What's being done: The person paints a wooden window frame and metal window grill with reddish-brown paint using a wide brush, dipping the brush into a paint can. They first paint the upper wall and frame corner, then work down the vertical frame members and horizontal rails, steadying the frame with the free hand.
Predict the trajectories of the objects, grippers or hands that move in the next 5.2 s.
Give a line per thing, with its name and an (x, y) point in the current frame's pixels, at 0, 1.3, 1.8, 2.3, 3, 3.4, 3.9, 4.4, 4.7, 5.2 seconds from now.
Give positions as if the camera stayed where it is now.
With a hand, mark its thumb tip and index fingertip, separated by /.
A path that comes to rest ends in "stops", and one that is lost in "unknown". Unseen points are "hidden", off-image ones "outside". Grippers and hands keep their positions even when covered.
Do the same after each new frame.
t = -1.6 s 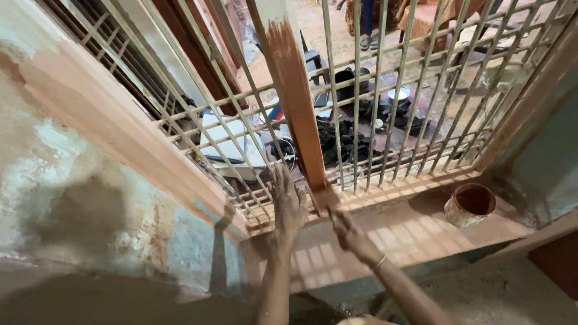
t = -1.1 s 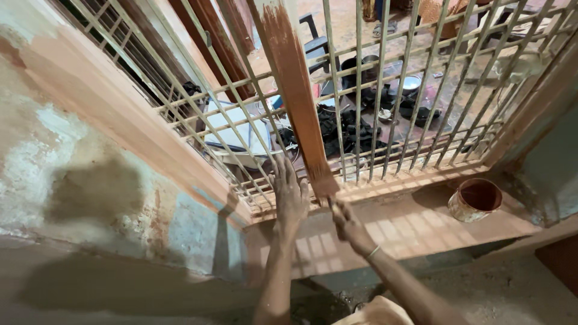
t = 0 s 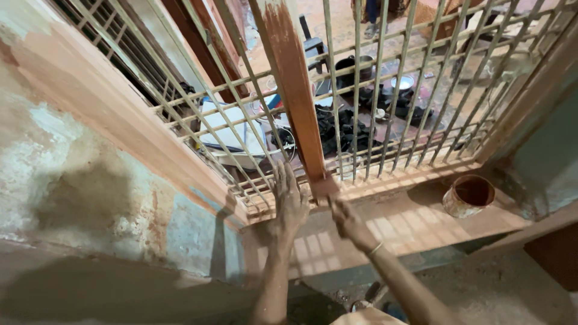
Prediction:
wide paint brush: (326, 190) (328, 208) (323, 153) (322, 190) (324, 200) (320, 151) (322, 174) (329, 215) (323, 166) (328, 214)
left hand: (304, 190)/(285, 164) (302, 185)/(284, 158) (304, 182)/(286, 154) (300, 182)/(281, 156) (297, 177)/(279, 151) (300, 178)/(283, 153) (300, 179)/(282, 154) (291, 177)/(273, 154) (297, 179)/(280, 155) (297, 180)/(279, 157)
right hand: (330, 202)/(325, 191) (340, 218)/(330, 193) (329, 204)/(330, 183) (322, 210)/(320, 189) (328, 213)/(326, 199) (331, 207)/(326, 188) (330, 209)/(325, 194) (330, 214)/(325, 205) (332, 203)/(325, 192) (335, 222)/(332, 208)

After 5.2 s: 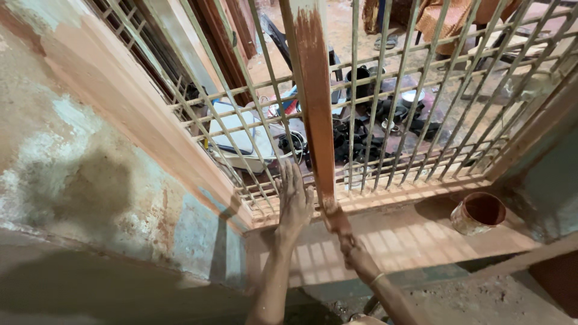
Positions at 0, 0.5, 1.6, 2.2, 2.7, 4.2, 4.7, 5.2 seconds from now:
wide paint brush: (339, 223) (345, 158) (334, 215) (335, 170) (346, 196) (322, 207) (313, 159) (305, 170)
left hand: (309, 187)/(293, 162) (308, 185)/(292, 160) (307, 180)/(291, 159) (308, 182)/(292, 160) (312, 187)/(297, 159) (296, 180)/(278, 154) (287, 177)/(272, 151) (289, 172)/(275, 148)
right hand: (345, 232)/(343, 217) (349, 218)/(346, 198) (329, 217)/(326, 211) (337, 211)/(333, 198) (359, 226)/(359, 200) (331, 223)/(331, 204) (312, 204)/(314, 182) (305, 189)/(308, 174)

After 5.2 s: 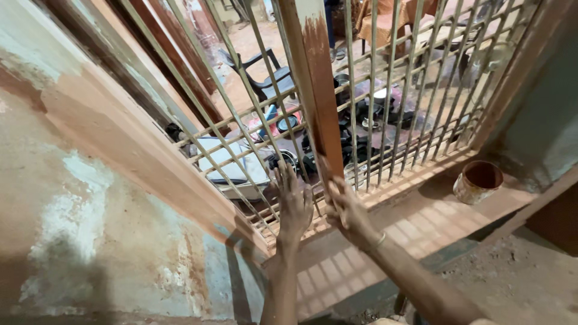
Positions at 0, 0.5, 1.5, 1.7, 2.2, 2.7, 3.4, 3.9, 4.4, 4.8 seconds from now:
wide paint brush: (326, 176) (330, 193) (357, 215) (356, 161) (370, 223) (356, 164) (356, 133) (373, 229) (349, 121) (351, 157)
left hand: (308, 184)/(288, 163) (304, 185)/(289, 167) (319, 183)/(301, 162) (328, 186)/(308, 164) (331, 192)/(309, 168) (330, 192)/(308, 173) (325, 188)/(305, 168) stops
right hand: (333, 194)/(329, 180) (328, 195)/(326, 177) (351, 218)/(351, 197) (362, 211)/(358, 182) (361, 218)/(352, 209) (367, 207)/(359, 182) (369, 189)/(362, 163) (364, 230)/(357, 223) (370, 169)/(360, 146) (363, 191)/(356, 168)

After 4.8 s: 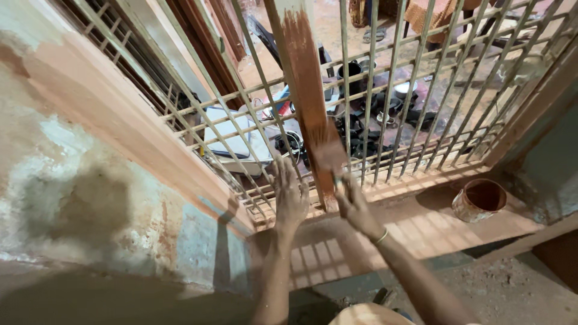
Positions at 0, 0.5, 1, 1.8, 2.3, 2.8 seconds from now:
wide paint brush: (331, 157) (355, 216) (388, 191) (435, 203) (456, 207) (521, 203)
left hand: (304, 180)/(284, 158) (323, 182)/(305, 158) (346, 184)/(326, 161) (405, 186)/(388, 161) (419, 192)/(403, 166) (463, 202)/(449, 172)
right hand: (334, 193)/(334, 169) (351, 236)/(352, 223) (386, 220)/(387, 203) (438, 232)/(447, 208) (456, 240)/(467, 220) (543, 233)/(538, 219)

